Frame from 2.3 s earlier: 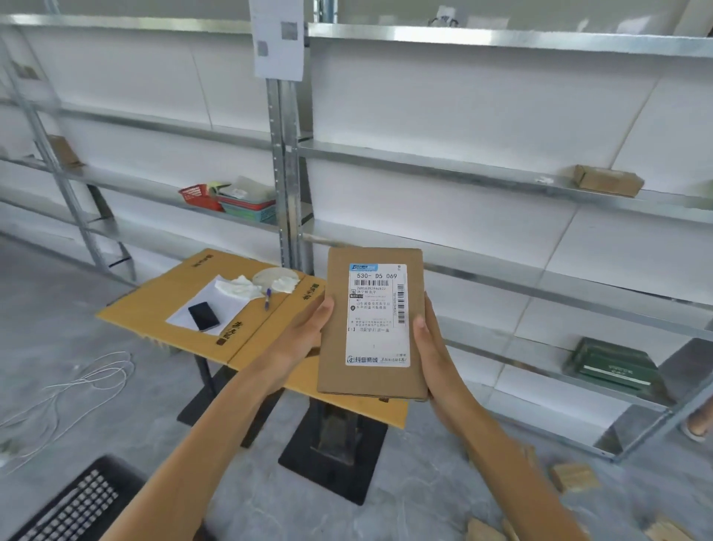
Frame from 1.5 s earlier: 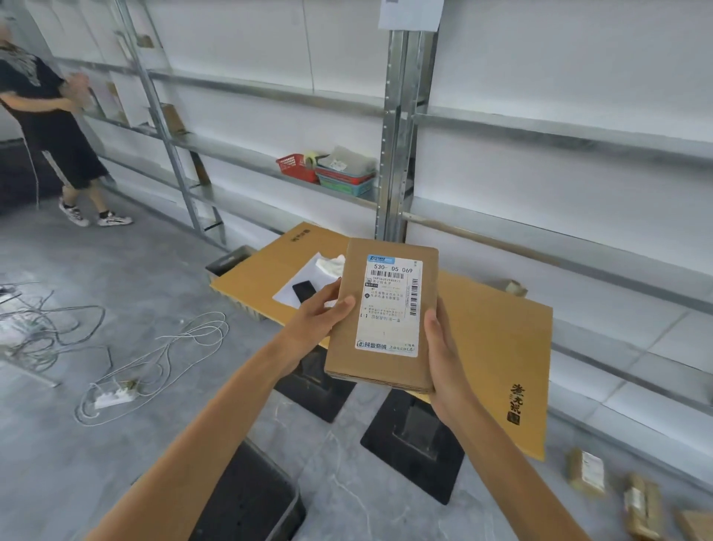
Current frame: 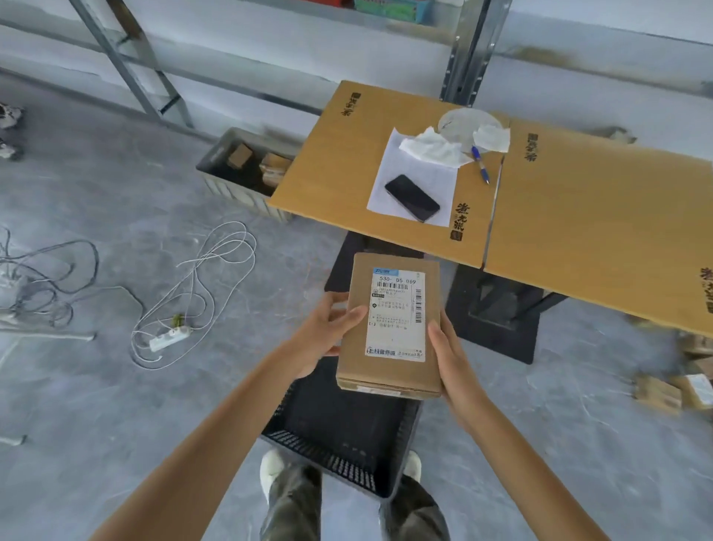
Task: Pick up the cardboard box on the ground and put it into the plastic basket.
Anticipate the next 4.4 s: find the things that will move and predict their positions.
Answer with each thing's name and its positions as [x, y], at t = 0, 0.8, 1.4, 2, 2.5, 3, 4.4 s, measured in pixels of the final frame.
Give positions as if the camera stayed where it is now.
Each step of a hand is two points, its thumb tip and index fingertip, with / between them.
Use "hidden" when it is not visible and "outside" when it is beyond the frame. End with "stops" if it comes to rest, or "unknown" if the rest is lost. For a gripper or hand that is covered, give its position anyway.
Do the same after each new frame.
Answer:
flat rectangular cardboard box with white and blue label: [391, 325] [310, 408] [315, 386] [321, 374] [316, 373] [316, 373] hidden
left hand: [365, 307]/[356, 300] [300, 398]/[298, 392] [310, 398]/[305, 392] [314, 391]/[316, 388] [309, 368]/[314, 365] [288, 221]/[299, 206] outside
right hand: [429, 318]/[432, 296] [320, 409]/[327, 411] [325, 390]/[334, 380] [329, 390]/[339, 382] [334, 367]/[335, 365] [322, 247]/[329, 229] outside

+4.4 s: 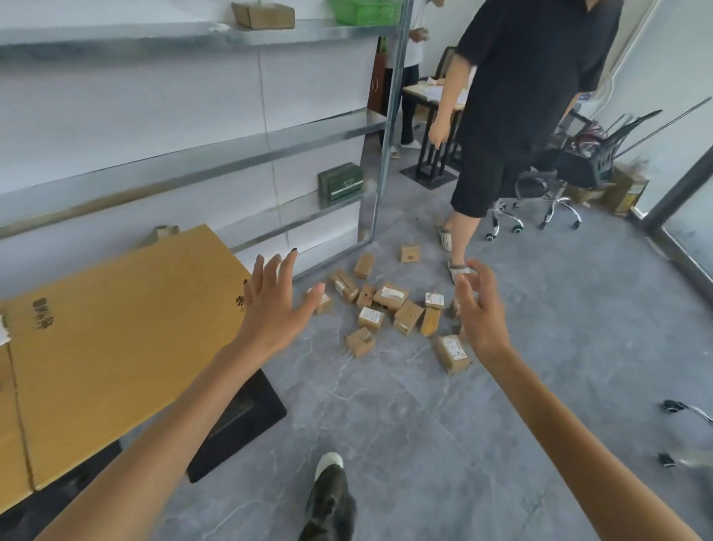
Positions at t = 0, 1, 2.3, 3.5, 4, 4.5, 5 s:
square creased cardboard box with torn label: [390, 297] hidden [390, 301] [394, 100] [300, 93] [271, 210] [283, 295]
left hand: [318, 284]/[293, 249] [411, 195]/[404, 198] [378, 304]/[372, 304] [390, 103]/[373, 107] [296, 107]/[269, 106] [276, 238]/[254, 248] [297, 340]/[272, 350]
right hand: [460, 274]/[462, 259] [433, 197]/[435, 202] [403, 301]/[402, 304] [421, 95]/[418, 94] [341, 87]/[333, 82] [313, 184]/[300, 180] [328, 258]/[314, 254]

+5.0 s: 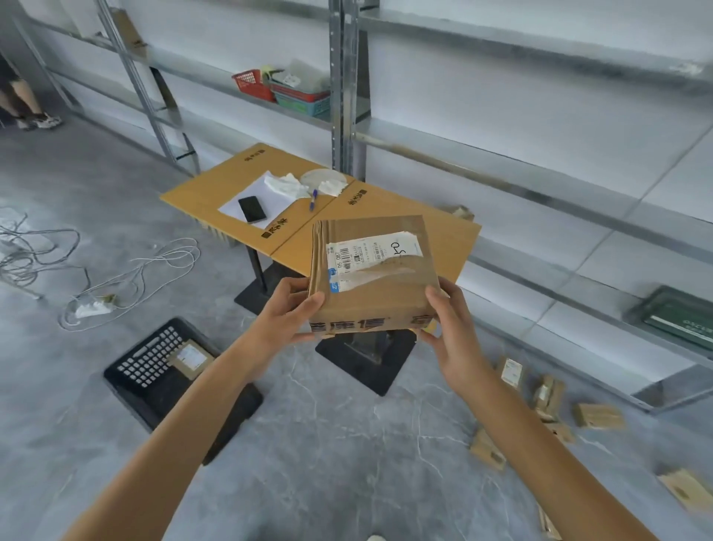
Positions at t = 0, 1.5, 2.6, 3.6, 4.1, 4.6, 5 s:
square creased cardboard box with torn label: [373, 273] [176, 233] [149, 346] [163, 381] [162, 382] [157, 374] [157, 374]
left hand: [323, 291]/[319, 285] [130, 253]/[136, 236] [127, 339]/[132, 338] [139, 391]/[159, 375] unknown
right hand: [425, 286]/[426, 275] [189, 248]/[203, 235] [146, 359]/[159, 358] [156, 394]/[178, 388] [150, 395]/[170, 395] [164, 380]/[177, 378] [176, 311]/[188, 303]

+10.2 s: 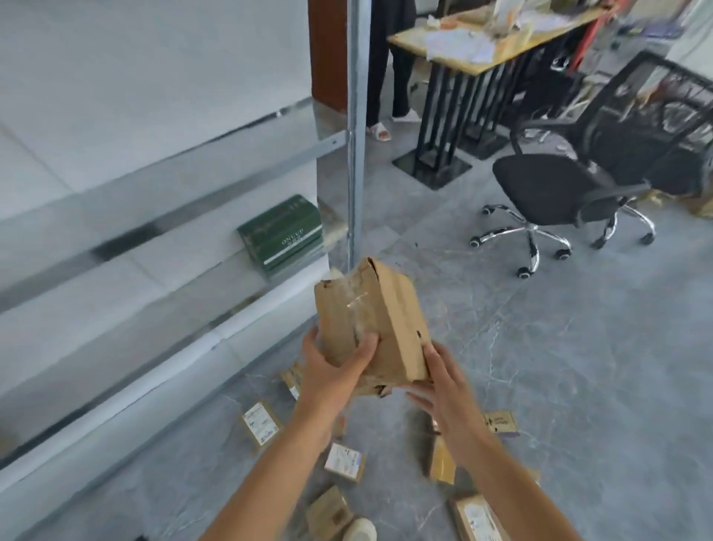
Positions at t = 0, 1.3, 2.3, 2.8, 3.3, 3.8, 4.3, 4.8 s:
small cardboard box with handwritten 786 on label: [372, 326] hidden hidden hidden hidden hidden outside outside

